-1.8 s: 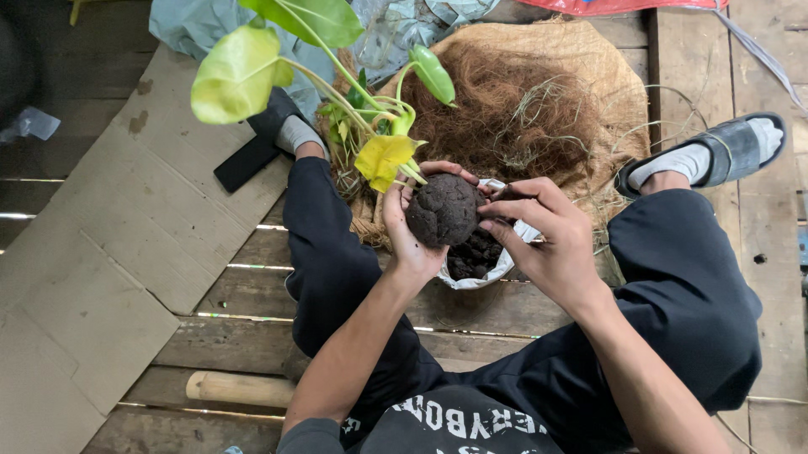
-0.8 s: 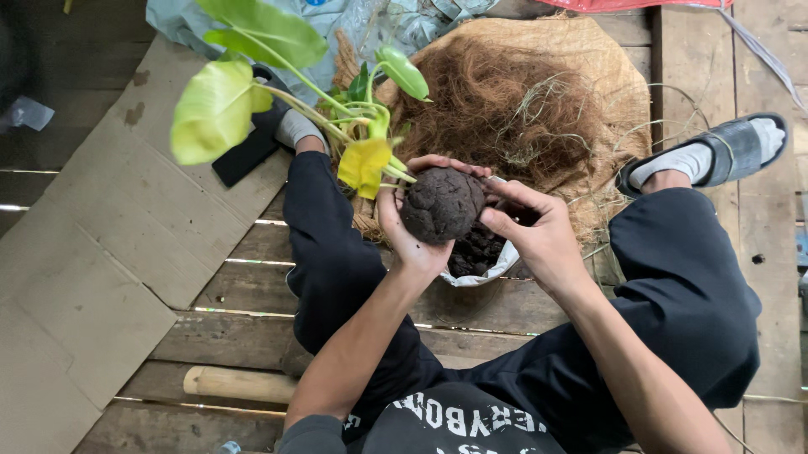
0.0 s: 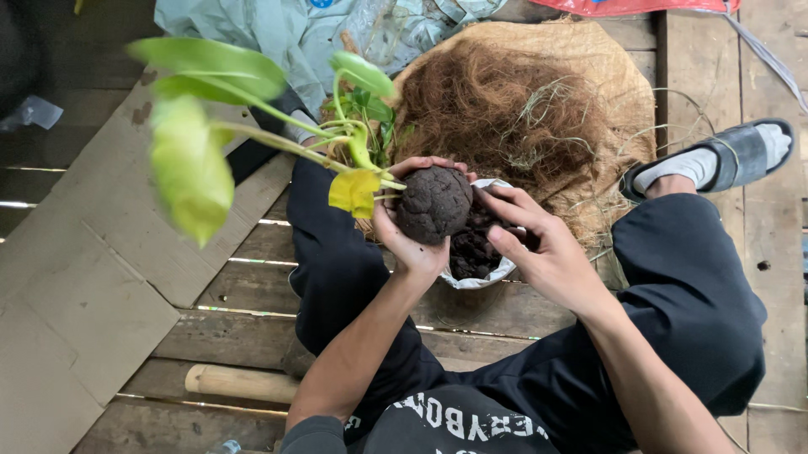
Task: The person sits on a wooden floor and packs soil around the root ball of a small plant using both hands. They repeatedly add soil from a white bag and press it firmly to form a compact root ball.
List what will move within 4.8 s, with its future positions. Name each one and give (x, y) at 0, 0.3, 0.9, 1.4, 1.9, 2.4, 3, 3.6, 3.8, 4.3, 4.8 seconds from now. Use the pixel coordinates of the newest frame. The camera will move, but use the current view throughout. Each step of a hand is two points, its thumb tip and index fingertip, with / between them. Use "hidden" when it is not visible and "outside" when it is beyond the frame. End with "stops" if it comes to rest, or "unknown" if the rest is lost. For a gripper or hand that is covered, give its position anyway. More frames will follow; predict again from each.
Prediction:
leafy plant with soil root ball: (432, 203) (433, 205) (438, 204) (446, 208) (449, 206) (494, 219) (493, 228) (528, 238) (526, 236) (479, 227) (473, 221)
left hand: (386, 188)/(426, 168) (386, 194)/(426, 169) (390, 184)/(437, 169) (397, 175)/(450, 172) (401, 167)/(457, 168) (448, 179)/(483, 160) (449, 211)/(478, 161) (505, 220)/(501, 161) (487, 213)/(490, 165) (427, 183)/(447, 157) (410, 181)/(440, 155)
right hand: (488, 235)/(479, 195) (471, 266)/(466, 210) (472, 251)/(475, 201) (485, 229)/(488, 186) (484, 219)/(494, 170) (544, 162)/(497, 142) (521, 188)/(487, 186) (528, 185)/(511, 199) (531, 182)/(515, 190) (520, 195)/(499, 180) (531, 224)/(498, 190)

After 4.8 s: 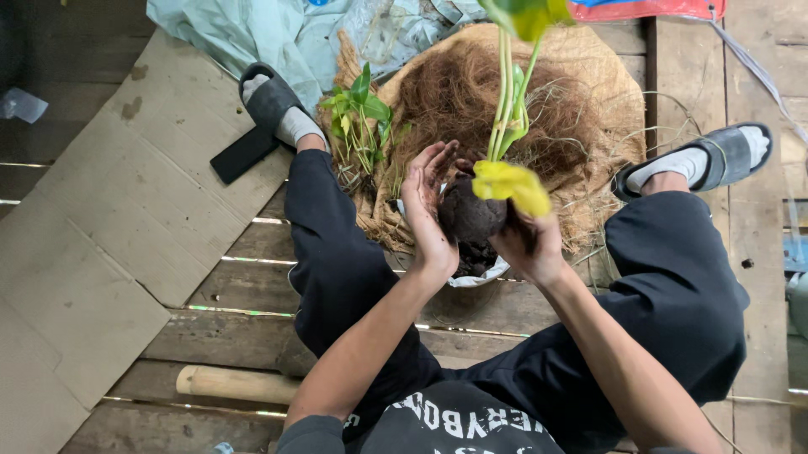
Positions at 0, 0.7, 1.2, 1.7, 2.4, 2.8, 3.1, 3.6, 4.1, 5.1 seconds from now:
leafy plant with soil root ball: (473, 211) (501, 217) (496, 217) (519, 207) (522, 206) (518, 208) (513, 211) (497, 210) (483, 220) (464, 196)
left hand: (411, 169)/(441, 143) (424, 202)/(453, 148) (449, 196)/(472, 150) (471, 204)/(475, 150) (456, 186)/(492, 150) (458, 182)/(493, 157) (466, 181)/(487, 153) (465, 188)/(489, 159) (453, 177)/(482, 176) (428, 167)/(449, 164)
right hand: (532, 213)/(498, 180) (487, 230)/(498, 183) (475, 237)/(491, 192) (513, 218)/(521, 176) (518, 221)/(523, 175) (514, 223)/(521, 175) (503, 224)/(513, 175) (472, 225)/(487, 186) (552, 191)/(535, 153) (495, 226)/(496, 214)

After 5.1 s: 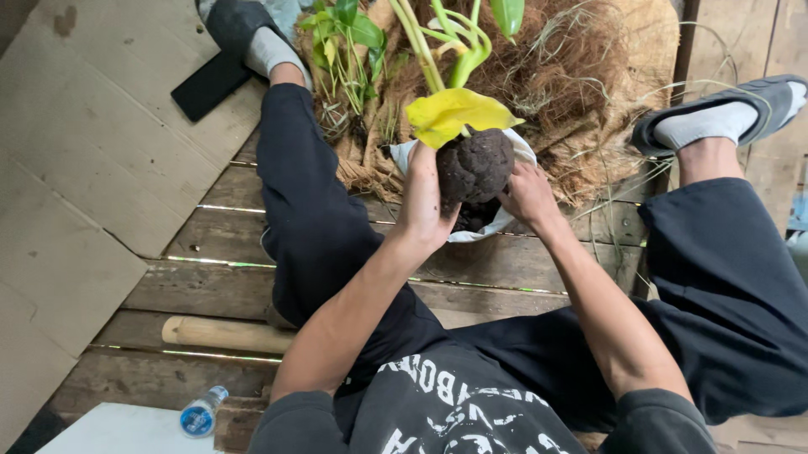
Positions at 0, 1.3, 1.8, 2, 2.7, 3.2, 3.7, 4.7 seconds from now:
leafy plant with soil root ball: (473, 164) (480, 179) (483, 183) (487, 190) (474, 180) (482, 175) (483, 178) (486, 189)
small clump of dark soil: hidden hidden (551, 149) (572, 152) (552, 165) (534, 173) (531, 177) (541, 169)
left hand: (433, 128)/(459, 125) (441, 129)/(488, 122) (445, 142)/(491, 134) (455, 149)/(501, 143) (437, 143)/(478, 128) (449, 137)/(486, 126) (447, 141)/(481, 130) (447, 150)/(481, 145)
right hand: (500, 191)/(501, 178) (500, 169)/(499, 144) (559, 157)/(550, 139) (578, 164)/(570, 137) (547, 184)/(552, 144) (530, 193)/(536, 155) (528, 195)/(546, 160) (541, 187)/(573, 147)

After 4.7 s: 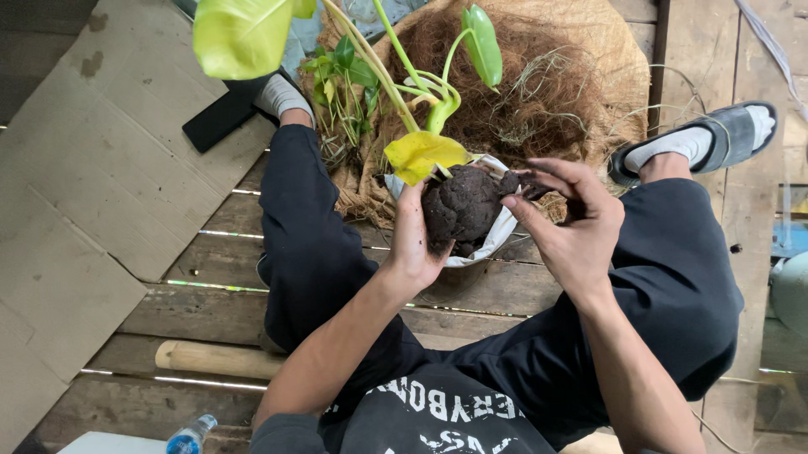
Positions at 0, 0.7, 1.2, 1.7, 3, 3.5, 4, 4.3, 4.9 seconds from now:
leafy plant with soil root ball: (461, 204) (470, 219) (454, 197) (449, 195) (451, 201) (449, 196) (456, 197) (457, 195) (450, 192)
left hand: (424, 168)/(456, 163) (440, 177)/(484, 173) (418, 162)/(459, 151) (412, 163)/(450, 151) (408, 166)/(437, 158) (413, 168)/(442, 160) (425, 161)/(458, 154) (420, 156)/(464, 151) (414, 153)/(452, 146)
right hand: (509, 201)/(535, 164) (526, 179)/(538, 148) (498, 204)/(505, 171) (491, 220)/(501, 180) (495, 213)/(498, 185) (506, 201)/(503, 184) (517, 200)/(519, 190) (528, 198)/(527, 188) (582, 146)/(590, 114)

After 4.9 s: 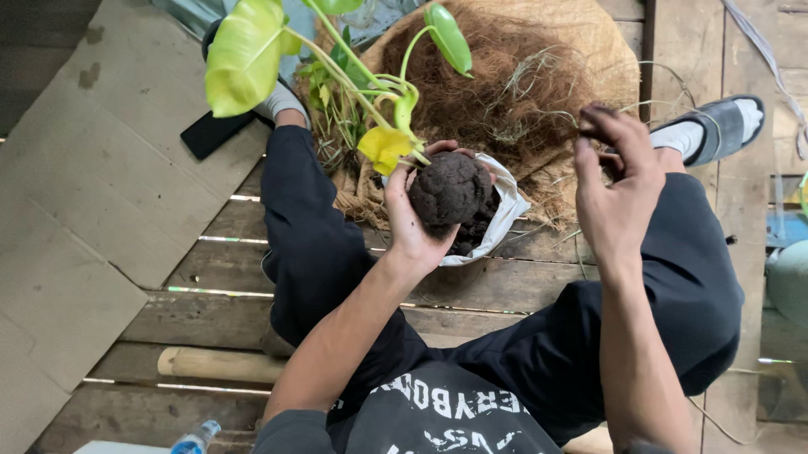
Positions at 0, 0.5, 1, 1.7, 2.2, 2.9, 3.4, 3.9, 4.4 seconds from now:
leafy plant with soil root ball: (449, 190) (455, 193) (453, 193) (452, 200) (453, 199) (463, 201) (457, 197) (449, 188) (453, 188)
left hand: (413, 152)/(451, 145) (423, 157)/(460, 150) (420, 159)/(457, 152) (420, 163)/(455, 158) (421, 163)/(457, 158) (434, 164)/(466, 161) (428, 158)/(465, 156) (416, 153)/(449, 148) (424, 153)/(452, 148)
right hand: (578, 142)/(586, 111) (492, 214)/(498, 173) (493, 208)/(497, 182) (492, 208)/(497, 187) (499, 210)/(497, 188) (504, 202)/(510, 190) (500, 213)/(500, 181) (492, 221)/(499, 192) (487, 216)/(495, 199)

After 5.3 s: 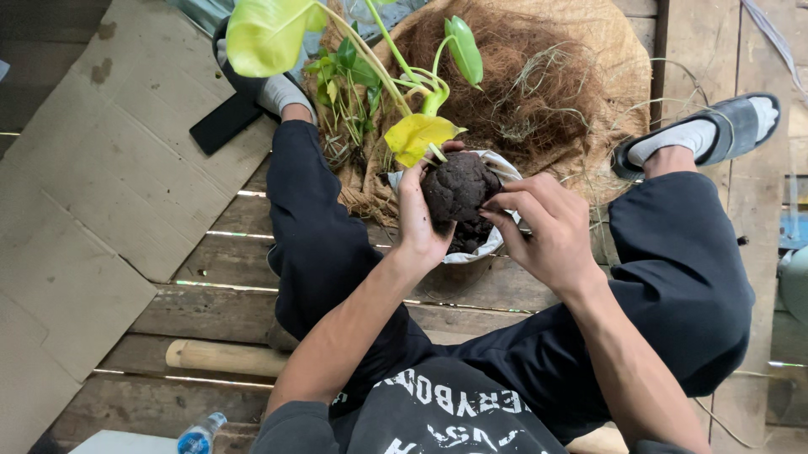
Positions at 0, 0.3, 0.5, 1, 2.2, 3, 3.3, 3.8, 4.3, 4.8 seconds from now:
leafy plant with soil root ball: (458, 187) (456, 188) (456, 187) (462, 193) (462, 203) (462, 203) (462, 205) (463, 206) (465, 199) (466, 198)
left hand: (429, 152)/(455, 147) (427, 152)/(455, 147) (426, 152)/(455, 146) (431, 156)/(468, 152) (432, 165)/(471, 159) (433, 163)/(469, 159) (436, 162)/(470, 159) stops
right hand: (486, 215)/(498, 202) (505, 203)/(510, 192) (512, 190)/(513, 175) (500, 206)/(505, 181) (501, 212)/(499, 186) (500, 213)/(498, 186) (498, 215)/(501, 193) (498, 217)/(500, 193) (506, 202)/(515, 186) (512, 199)/(516, 185)

